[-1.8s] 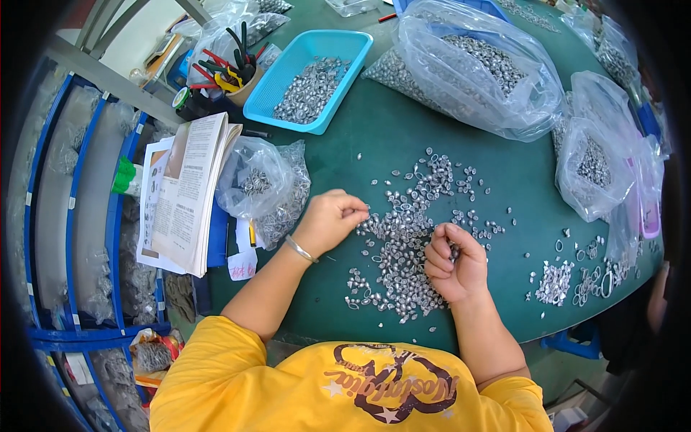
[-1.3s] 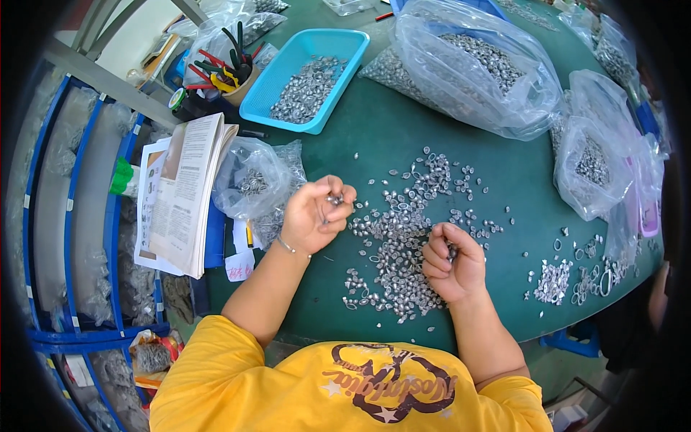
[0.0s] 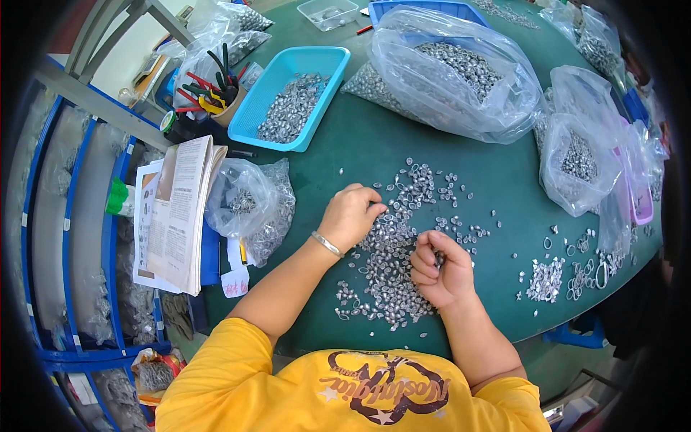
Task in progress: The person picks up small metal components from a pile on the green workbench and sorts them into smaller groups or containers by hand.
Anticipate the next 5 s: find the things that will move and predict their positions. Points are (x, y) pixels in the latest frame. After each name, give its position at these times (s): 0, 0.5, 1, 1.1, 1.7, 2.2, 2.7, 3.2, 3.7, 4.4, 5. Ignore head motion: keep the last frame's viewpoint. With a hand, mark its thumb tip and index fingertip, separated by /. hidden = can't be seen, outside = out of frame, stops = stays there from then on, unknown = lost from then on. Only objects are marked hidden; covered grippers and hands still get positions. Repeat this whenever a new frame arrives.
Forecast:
handful of silver metal pieces: hidden hidden hidden hidden hidden (334, 225) (342, 241) (344, 262) (313, 250) hidden hidden
small handful of silver metal pieces: (439, 258) (438, 258) (434, 263) (435, 261) (438, 245) (441, 232) hidden hidden hidden (424, 233) hidden
left hand: (381, 207)/(377, 201) (368, 197)/(365, 194) (373, 199)/(378, 195) (363, 207)/(370, 203) (355, 229)/(362, 223) (338, 209)/(348, 202) (340, 215)/(354, 217) (354, 230)/(363, 231) (308, 233)/(319, 231) (385, 223)/(381, 219) (356, 230)/(361, 230)
right hand: (434, 234)/(423, 238) (434, 234)/(422, 238) (426, 235)/(415, 236) (416, 238)/(405, 236) (402, 213)/(402, 211) (438, 216)/(426, 210) (410, 209)/(411, 204) (402, 224)/(391, 225) (391, 211)/(387, 208) (422, 206)/(413, 215) (395, 187)/(394, 191)

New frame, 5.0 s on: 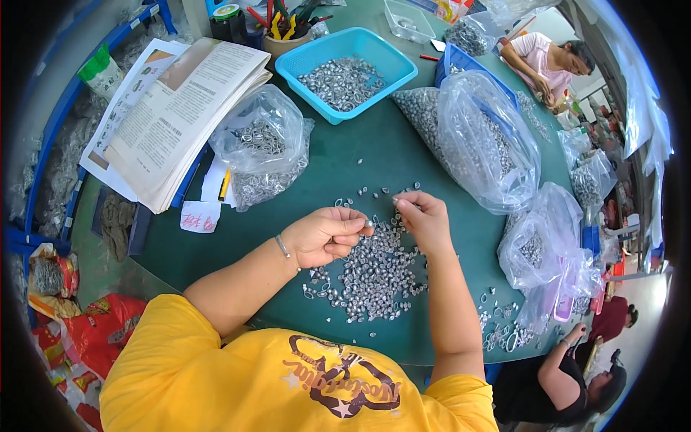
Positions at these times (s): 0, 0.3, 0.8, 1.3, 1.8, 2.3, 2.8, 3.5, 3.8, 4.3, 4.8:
handful of silver metal pieces: hidden (332, 243) (332, 233) (341, 243) hidden hidden hidden (298, 253) (301, 256) (328, 270) (326, 249)
small handful of silver metal pieces: hidden hidden hidden (411, 237) (402, 246) (393, 255) (384, 263) (382, 249) (381, 242) (392, 270) hidden
left hand: (359, 220)/(363, 222) (361, 225)/(372, 226) (345, 214)/(355, 215) (353, 220)/(356, 227) (323, 220)/(324, 223) (339, 227)/(338, 221) (338, 242)/(344, 237) (316, 233)/(320, 224) (320, 237)/(325, 228) (338, 243)/(340, 257) (334, 223)/(340, 234)
right hand: (398, 200)/(394, 202) (421, 217)/(413, 218) (385, 188)/(387, 186) (412, 218)/(403, 213) (371, 262)/(370, 255) (364, 231)/(362, 225) (369, 243)/(364, 244) (350, 226)/(351, 223) (353, 243)/(353, 237) (405, 238)/(390, 259) (396, 222)/(388, 209)

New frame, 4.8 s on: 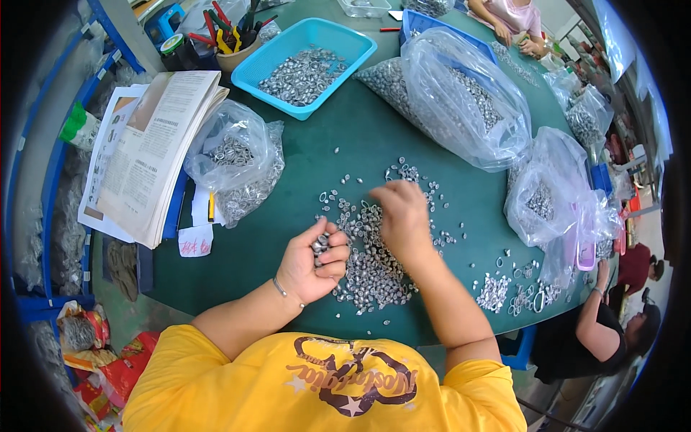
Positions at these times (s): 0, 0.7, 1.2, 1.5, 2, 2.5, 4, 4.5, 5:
handful of silver metal pieces: (321, 246) (286, 224) (289, 223) (288, 224) (290, 225) (290, 227) (295, 227) (296, 229) (319, 246)
left hand: (324, 218)/(330, 228) (284, 195)/(286, 205) (286, 194)/(289, 206) (287, 195)/(289, 206) (289, 195)/(291, 207) (288, 196)/(291, 208) (292, 198)/(295, 209) (294, 198)/(297, 210) (320, 215)/(328, 223)
right hand: (388, 203)/(376, 192) (432, 195)/(427, 185) (401, 210)/(398, 206) (409, 216)/(403, 212) (379, 232)/(378, 226) (400, 236)/(395, 227) (405, 229)/(396, 238) (390, 253)/(385, 258) (371, 236)/(363, 237)

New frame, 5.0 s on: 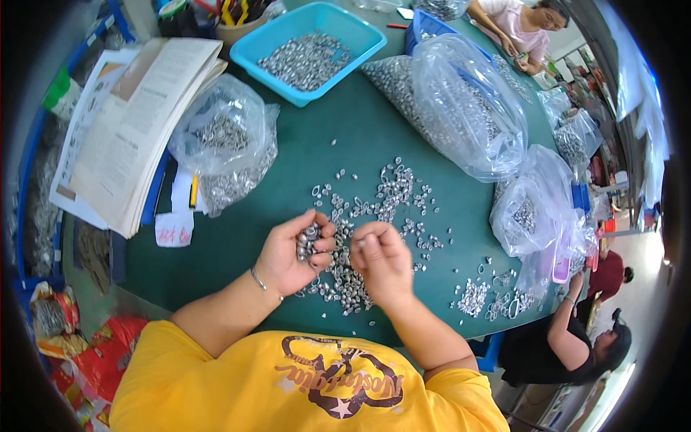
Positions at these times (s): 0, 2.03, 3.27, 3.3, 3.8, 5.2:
handful of silver metal pieces: (308, 242) (292, 233) (304, 238) (305, 237) hidden hidden
left hand: (310, 209)/(320, 219) (295, 201)/(296, 216) (304, 206)/(310, 218) (307, 207)/(313, 218) (288, 205)/(298, 211) (307, 218)/(307, 221)
right hand: (365, 236)/(357, 237) (382, 194)/(388, 191) (375, 231)/(374, 224) (362, 233)/(360, 227) (321, 198)/(305, 201) (471, 137)/(473, 123)

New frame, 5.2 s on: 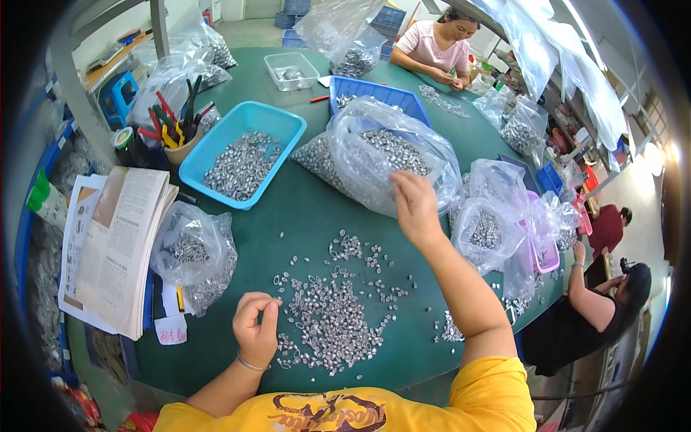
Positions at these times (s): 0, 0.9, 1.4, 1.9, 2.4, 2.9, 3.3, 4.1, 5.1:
single shiny silver piece: hidden hidden (395, 155) (400, 177) (402, 181) (343, 236) (289, 299) (295, 305) hidden
left hand: (273, 304)/(274, 307) (274, 306)/(277, 310) (280, 308)/(281, 312) (280, 307)/(281, 311) (280, 307)/(282, 311) (285, 309)/(283, 309) (285, 311)/(281, 304) (290, 311)/(284, 305) (284, 308)/(278, 304)
right hand: (400, 188)/(397, 175) (388, 151)/(386, 149) (395, 158)/(392, 153) (401, 179)/(397, 172) (403, 185)/(400, 176) (353, 233)/(343, 232) (293, 298)/(286, 290) (302, 307)/(309, 296) (379, 176)/(409, 150)

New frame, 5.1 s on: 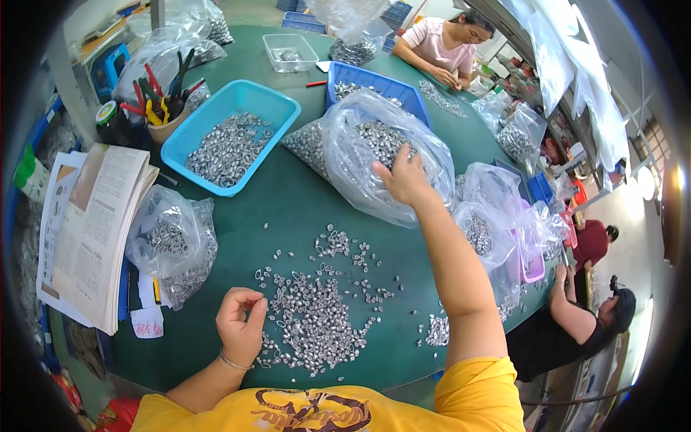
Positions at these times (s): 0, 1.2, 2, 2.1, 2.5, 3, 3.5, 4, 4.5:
pile of small silver metal pieces: (314, 320) (314, 320) (314, 320) (314, 320) (314, 320) (314, 320) (320, 325) (321, 332) (321, 332)
small silver metal piece: hidden hidden (341, 345) (341, 348) (346, 331) hidden hidden hidden hidden
left hand: (265, 304)/(259, 299) (287, 329)/(288, 318) (286, 334)/(287, 331) (284, 341)/(286, 335) (281, 351)/(283, 347) (270, 332)/(272, 325) (302, 325)/(300, 291) (328, 245)/(331, 239) (306, 292)/(313, 288)
right hand: (372, 169)/(406, 145) (328, 261)/(327, 257) (344, 342)/(337, 340) (342, 345)/(336, 343) (359, 329)/(358, 327) (370, 253)/(368, 235) (333, 227)/(332, 218) (357, 301)/(354, 292) (339, 339)/(345, 318)

